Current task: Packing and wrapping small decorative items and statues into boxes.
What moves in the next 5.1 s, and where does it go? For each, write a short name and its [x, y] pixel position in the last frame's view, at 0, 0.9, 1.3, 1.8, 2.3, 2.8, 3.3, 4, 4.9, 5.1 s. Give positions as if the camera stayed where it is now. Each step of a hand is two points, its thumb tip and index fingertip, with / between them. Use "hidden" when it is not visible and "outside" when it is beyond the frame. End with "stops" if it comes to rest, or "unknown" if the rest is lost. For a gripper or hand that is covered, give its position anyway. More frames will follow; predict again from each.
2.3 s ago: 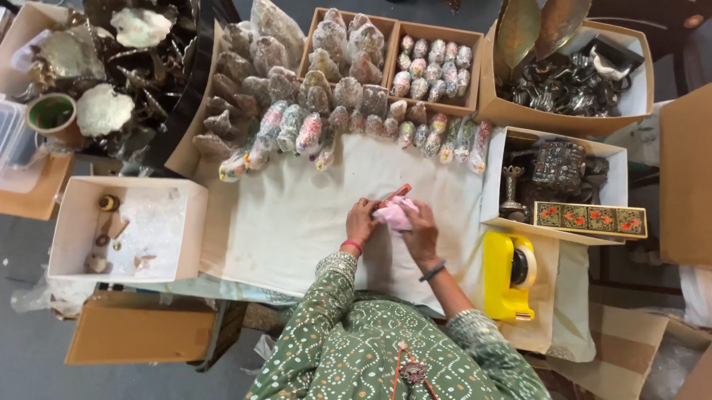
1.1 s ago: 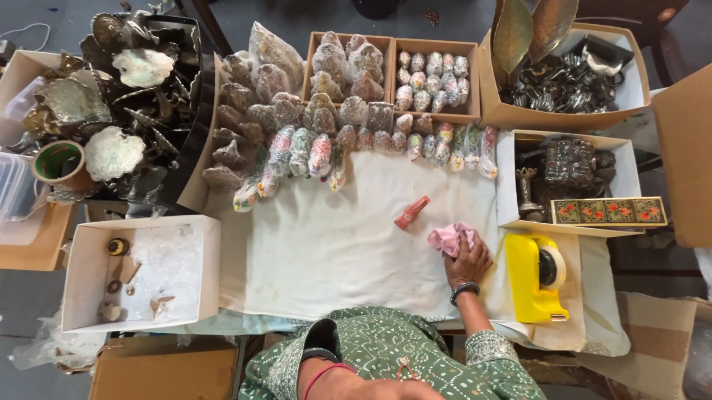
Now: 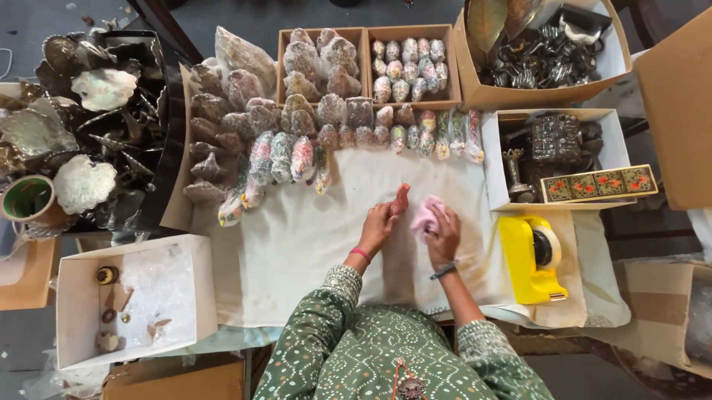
pink cloth: [427, 217] [409, 215] [405, 192] [401, 248] [444, 224] [434, 228] [413, 230] stops
left hand: [396, 217]/[393, 203] [401, 219]/[393, 206] [390, 220]/[390, 206] [403, 219]/[394, 209] [317, 255]/[314, 248] [202, 283]/[193, 285] [218, 357]/[219, 357] [258, 317]/[254, 322] [164, 395]/[165, 382] [183, 396]/[173, 395]
right hand: [432, 229]/[432, 206] [427, 218]/[425, 203] [400, 203]/[401, 201] [423, 237]/[426, 224] [435, 203]/[447, 191] [418, 207]/[424, 195] [409, 211]/[413, 200] stops

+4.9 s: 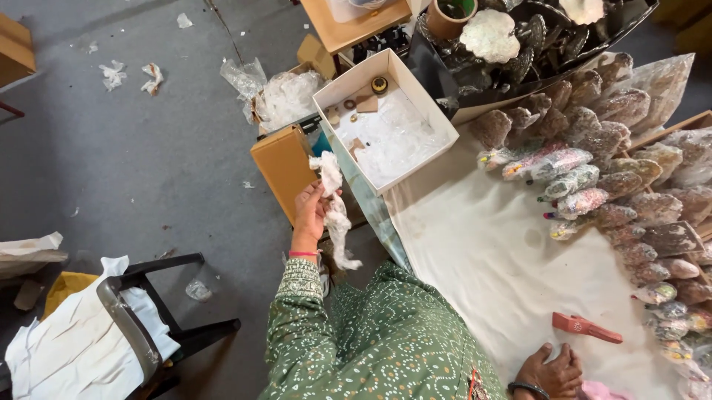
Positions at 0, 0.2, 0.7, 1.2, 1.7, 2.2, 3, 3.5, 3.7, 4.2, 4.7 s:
crumpled white plastic scrap: [333, 206] [318, 208] [209, 139] [232, 89] hidden hidden hidden hidden hidden hidden hidden
clear bubble wrap sheet: hidden hidden hidden hidden hidden hidden [330, 184] [395, 238] [467, 262] [544, 292] [548, 309]
left hand: [321, 186]/[327, 181] [314, 197]/[311, 188] [186, 136]/[169, 115] [338, 200]/[335, 190] [336, 198]/[334, 194] [312, 197]/[310, 190] [329, 181]/[325, 182] [365, 196]/[369, 184] [456, 216]/[461, 206] [510, 251]/[508, 247] [503, 266]/[512, 265]
right hand: [546, 347]/[562, 349] [549, 347]/[564, 350] [550, 345]/[563, 348] [550, 350]/[566, 353] [550, 359]/[565, 361] [555, 362]/[570, 360] [545, 359]/[560, 362] [540, 330]/[554, 325] [506, 301]/[534, 277] [555, 316]/[556, 314] [584, 348]/[583, 347]

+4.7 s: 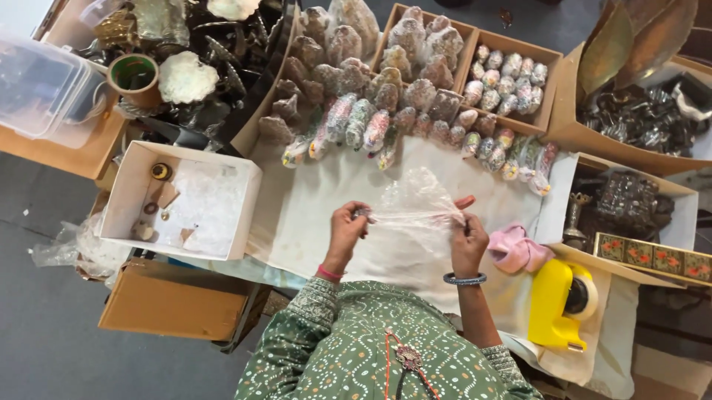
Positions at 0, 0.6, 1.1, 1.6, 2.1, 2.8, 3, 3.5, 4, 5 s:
clear bubble wrap sheet: [416, 213] [413, 185] [441, 196] [453, 213] [414, 194] [396, 237] [412, 230] [441, 232] [422, 251] [432, 247]
left hand: [365, 215]/[370, 208] [414, 233]/[419, 205] [438, 240]/[432, 239] [412, 241]/[415, 238] [369, 206]/[373, 206] [371, 210]/[368, 208] [389, 218]/[386, 198] [394, 218]/[395, 222] [423, 238]/[417, 190] [422, 203]/[418, 217]
right hand: [456, 216]/[456, 215] [446, 219]/[439, 214] [480, 212]/[473, 218] [492, 210]/[486, 217] [472, 234]/[496, 212] [427, 238]/[427, 234] [442, 232]/[433, 233] [490, 226]/[486, 230] [450, 237]/[445, 237] [459, 248]/[459, 241]

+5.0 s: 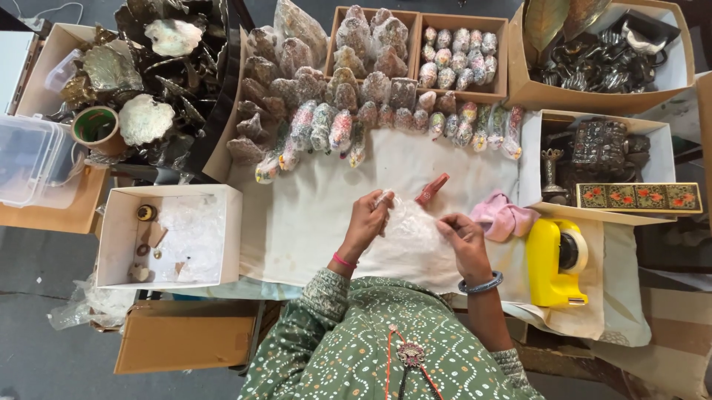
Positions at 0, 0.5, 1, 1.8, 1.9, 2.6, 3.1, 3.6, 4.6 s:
small red figurine: [432, 190] [432, 190] [432, 190] [432, 190] [432, 190] [447, 193] [442, 189] stops
clear bubble wrap sheet: [412, 233] [415, 222] [432, 213] [441, 190] [441, 191] [449, 193] [438, 191] stops
left hand: [390, 193]/[391, 207] [396, 201]/[406, 210] [409, 191]/[408, 179] [426, 167]/[419, 160] [424, 165]/[419, 160] [447, 202]/[442, 172] [441, 202]/[440, 178] [436, 211]/[433, 177] [426, 197]/[426, 178]
right hand: [439, 228]/[438, 221] [432, 237]/[431, 202] [458, 224]/[456, 225] [475, 190]/[466, 187] [464, 189]/[464, 190] [461, 197]/[456, 206] [450, 187]/[454, 172] [434, 189]/[444, 180] [430, 199]/[439, 179]

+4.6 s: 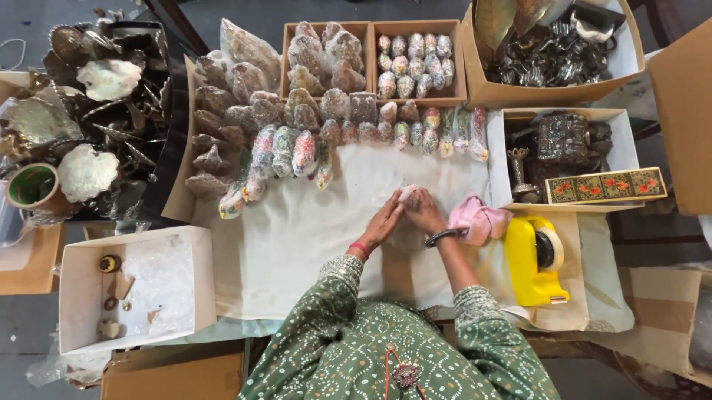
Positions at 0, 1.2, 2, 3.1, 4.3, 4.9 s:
small red figurine: [409, 197] [406, 204] [400, 227] [371, 234] [380, 220] [374, 225]
clear bubble wrap sheet: [409, 197] [387, 211] [398, 220] [389, 239] [384, 219] [377, 222]
left hand: [399, 206]/[397, 186] [360, 228]/[340, 206] [391, 234]/[387, 215] [368, 242]/[362, 223] [374, 231]/[371, 210] [372, 234]/[370, 211]
right hand: [404, 206]/[410, 185] [411, 205]/[412, 191] [405, 233]/[409, 215] [421, 227]/[415, 214] [398, 227]/[399, 217] [401, 228]/[401, 214]

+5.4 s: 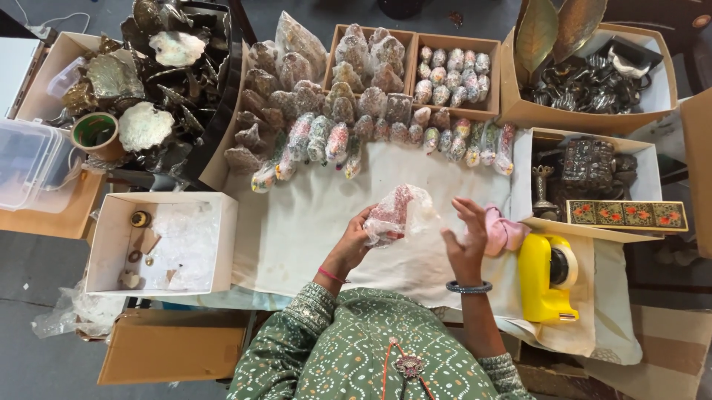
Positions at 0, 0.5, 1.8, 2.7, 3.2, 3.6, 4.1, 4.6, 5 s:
small red figurine: [393, 214] [401, 220] [397, 224] [402, 214] [406, 221] [411, 219] [398, 214] [393, 218] [393, 218]
left hand: [383, 227]/[386, 205] [384, 227]/[394, 214] [394, 233]/[394, 212] [390, 233]/[387, 203] [390, 247]/[389, 201] [403, 231]/[394, 207] [381, 212]/[386, 211] [375, 213]/[391, 215] [375, 211]/[390, 213]
right hand: [445, 226]/[455, 201] [440, 227]/[438, 210] [414, 230]/[417, 226] [407, 227]/[410, 209] [397, 237]/[414, 209] [401, 236]/[416, 214] [410, 232]/[414, 211] [407, 235]/[410, 227] [411, 234]/[414, 231]

